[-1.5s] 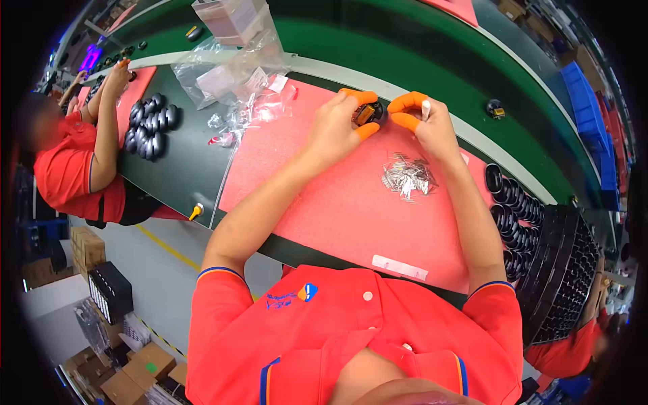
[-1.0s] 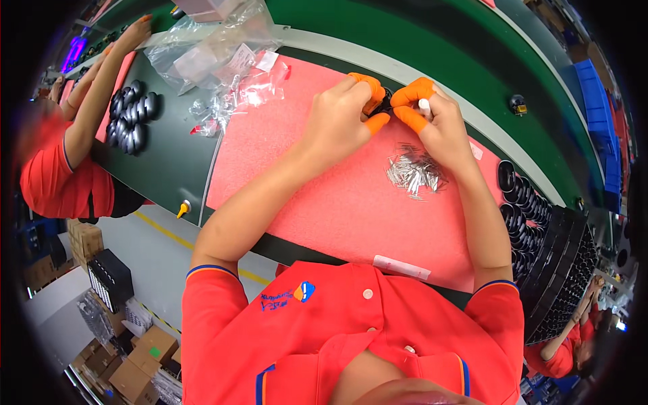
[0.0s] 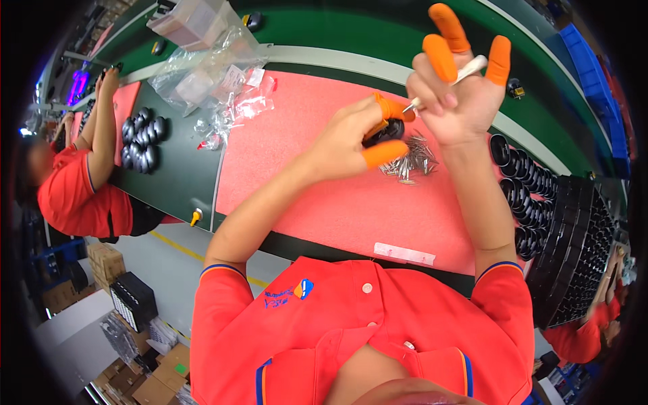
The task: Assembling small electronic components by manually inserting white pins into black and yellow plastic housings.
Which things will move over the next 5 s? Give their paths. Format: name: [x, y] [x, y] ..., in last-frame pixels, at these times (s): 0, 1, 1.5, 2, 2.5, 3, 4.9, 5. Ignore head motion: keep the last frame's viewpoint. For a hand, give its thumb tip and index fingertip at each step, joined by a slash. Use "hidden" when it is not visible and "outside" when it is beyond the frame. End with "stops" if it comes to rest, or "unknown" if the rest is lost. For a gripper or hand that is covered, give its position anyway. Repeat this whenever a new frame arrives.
white pin-pushing tool: [448, 82] [484, 81] [440, 70] [427, 75] hidden hidden hidden hidden
black and yellow housing: [385, 132] [422, 104] [398, 35] [500, 81] stops
left hand: [399, 152]/[406, 120] [428, 112]/[436, 86] [414, 46]/[413, 15] [482, 297]/[490, 290] [453, 334]/[463, 321] [434, 330]/[446, 315] [442, 312]/[462, 294] [442, 312]/[461, 293]
right hand: [492, 38]/[419, 6] [525, 52]/[496, 44] [475, 38]/[438, 29] [447, 36]/[417, 37] outside [321, 56]/[303, 35] [372, 34]/[348, 22] [369, 32]/[344, 21]

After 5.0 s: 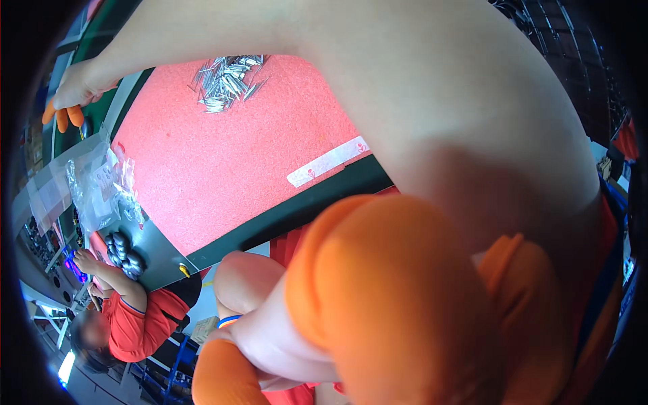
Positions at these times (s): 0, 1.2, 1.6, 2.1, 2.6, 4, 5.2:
white pin-pushing tool: hidden [124, 19] outside [210, 54] [211, 49] outside [211, 19]
black and yellow housing: [95, 101] [95, 101] [95, 101] outside [157, 56] [154, 63] [144, 77]
left hand: [397, 239]/[430, 176] [410, 157]/[434, 42] [144, 31]/[133, 30] outside [166, 51]/[138, 61] [190, 51]/[163, 68] [186, 50]/[162, 65]

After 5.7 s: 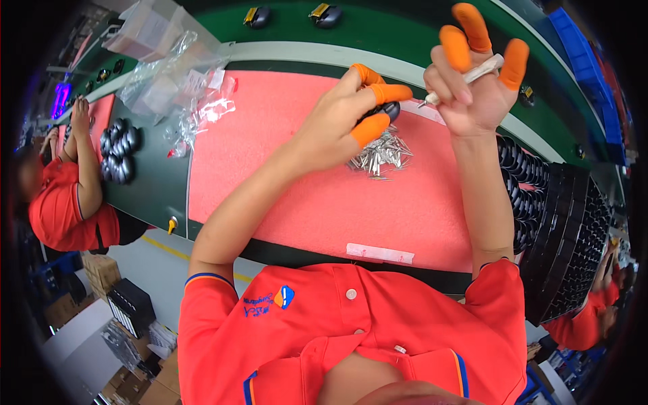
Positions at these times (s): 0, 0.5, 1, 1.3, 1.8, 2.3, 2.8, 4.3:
white pin-pushing tool: [463, 80] [478, 124] [519, 73] [494, 59] [342, 127] [388, 104] [411, 82] [405, 94]
black and yellow housing: [383, 110] [438, 158] [466, 55] [468, 58] [471, 62] stops
black and yellow housing: [325, 15] [325, 15] [325, 15] [325, 15] [341, 31] [346, 80] [355, 84] [348, 88]
left hand: [386, 120]/[403, 94] [416, 156]/[418, 131] [437, 72]/[447, 31] [415, 40]/[416, 12] [354, 48]/[342, 16] [350, 89]/[341, 66] [362, 97]/[349, 77] [359, 96]/[350, 75]
right hand: [492, 45]/[432, 15] [536, 81]/[506, 90] [563, 63]/[544, 36] [485, 26]/[458, 12] [351, 125]/[343, 121] [362, 112]/[353, 103] [380, 83]/[373, 76] [378, 87]/[367, 72]

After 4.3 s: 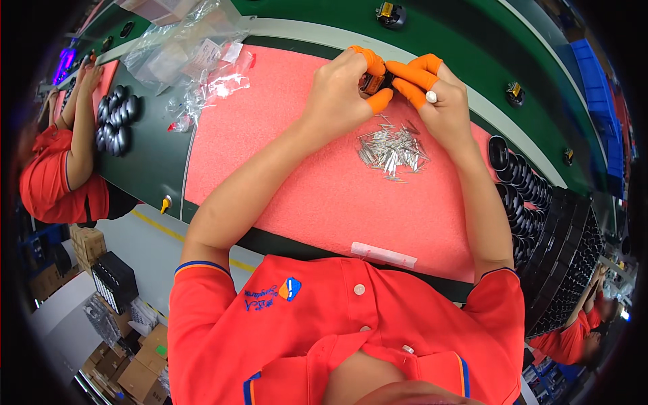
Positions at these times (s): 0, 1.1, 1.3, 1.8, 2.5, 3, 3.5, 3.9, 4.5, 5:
white pin-pushing tool: [431, 97] [501, 117] [520, 132] [552, 108] [418, 98] [373, 123] [462, 79] [433, 97] [441, 104] [433, 108]
black and yellow housing: [376, 81] [466, 158] [479, 168] [494, 88] [525, 107] stops
black and yellow housing: [391, 14] [391, 14] [391, 14] [401, 19] [416, 27] [353, 61] [379, 78] [391, 82] [390, 78] [393, 77]
left hand: [383, 91]/[378, 68] [442, 154]/[447, 129] [446, 160]/[448, 137] [464, 94]/[473, 61] [438, 48]/[433, 19] [385, 81]/[371, 45] [395, 95]/[386, 69] [399, 98]/[387, 76] [399, 96]/[384, 68] [401, 95]/[397, 63]
right hand: [404, 85]/[396, 68] [556, 80]/[529, 45] [562, 89]/[545, 70] [592, 98]/[578, 69] [424, 111]/[422, 103] [388, 126]/[390, 118] [428, 86]/[419, 74] [416, 89]/[415, 78] [414, 86]/[405, 66] [416, 98]/[403, 82]

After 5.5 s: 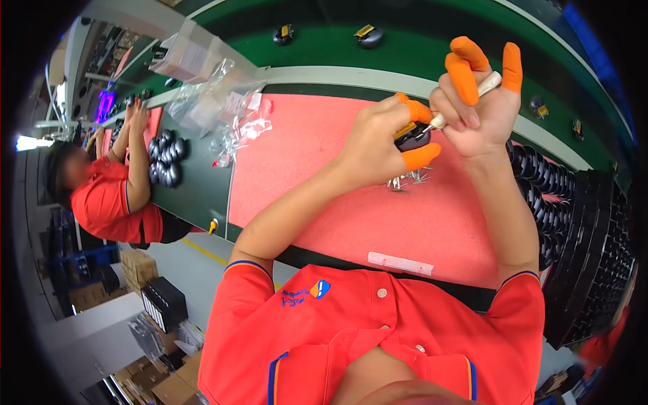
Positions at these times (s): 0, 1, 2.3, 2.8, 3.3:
white pin-pushing tool: [463, 103] [502, 76] [511, 102] [506, 96] [513, 70]
black and yellow housing: [370, 37] [370, 37] [435, 120] [431, 108] [431, 52]
left hand: [429, 151]/[428, 122] [454, 66]/[455, 39] [459, 137]/[455, 113] [458, 113]/[461, 87] [391, 33]/[410, 17]
right hand: [510, 52]/[448, 34] [523, 33]/[481, 15] [564, 68]/[518, 39] [555, 62]/[495, 36] [550, 44]/[523, 17]

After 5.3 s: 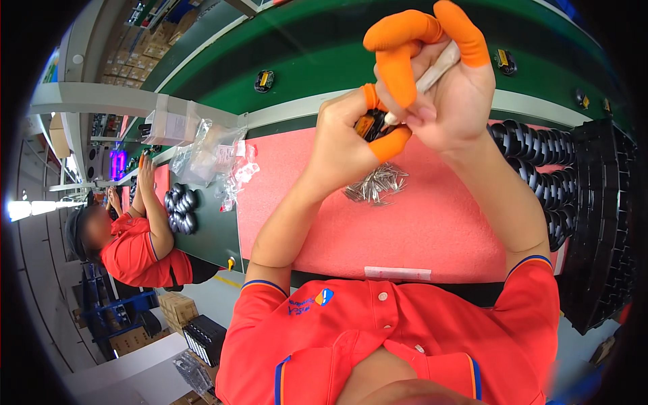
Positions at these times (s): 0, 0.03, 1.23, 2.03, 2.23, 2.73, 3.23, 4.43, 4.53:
white pin-pushing tool: [422, 83] [412, 78] [429, 65] [436, 60] [437, 56] [412, 74] [417, 85] [415, 95] [429, 95]
black and yellow housing: [373, 126] [366, 123] hidden [356, 62] stops
black and yellow housing: [264, 80] [264, 80] [264, 80] [290, 65] [287, 96] [357, 122] [357, 133] [293, 69] [295, 68]
left hand: [400, 131]/[397, 113] [397, 125]/[395, 106] [358, 41]/[347, 42] [303, 69]/[296, 52] [344, 77]/[340, 49] [409, 138]/[398, 107] [407, 144]/[395, 123] [357, 53]/[343, 40] [336, 46]/[319, 34]
right hand: [484, 32]/[385, 69] [471, 16]/[382, 43] [445, 1]/[394, 1] outside outside [435, 9]/[398, 17] [457, 10]/[378, 15] [422, 23]/[368, 15] [446, 60]/[372, 22]

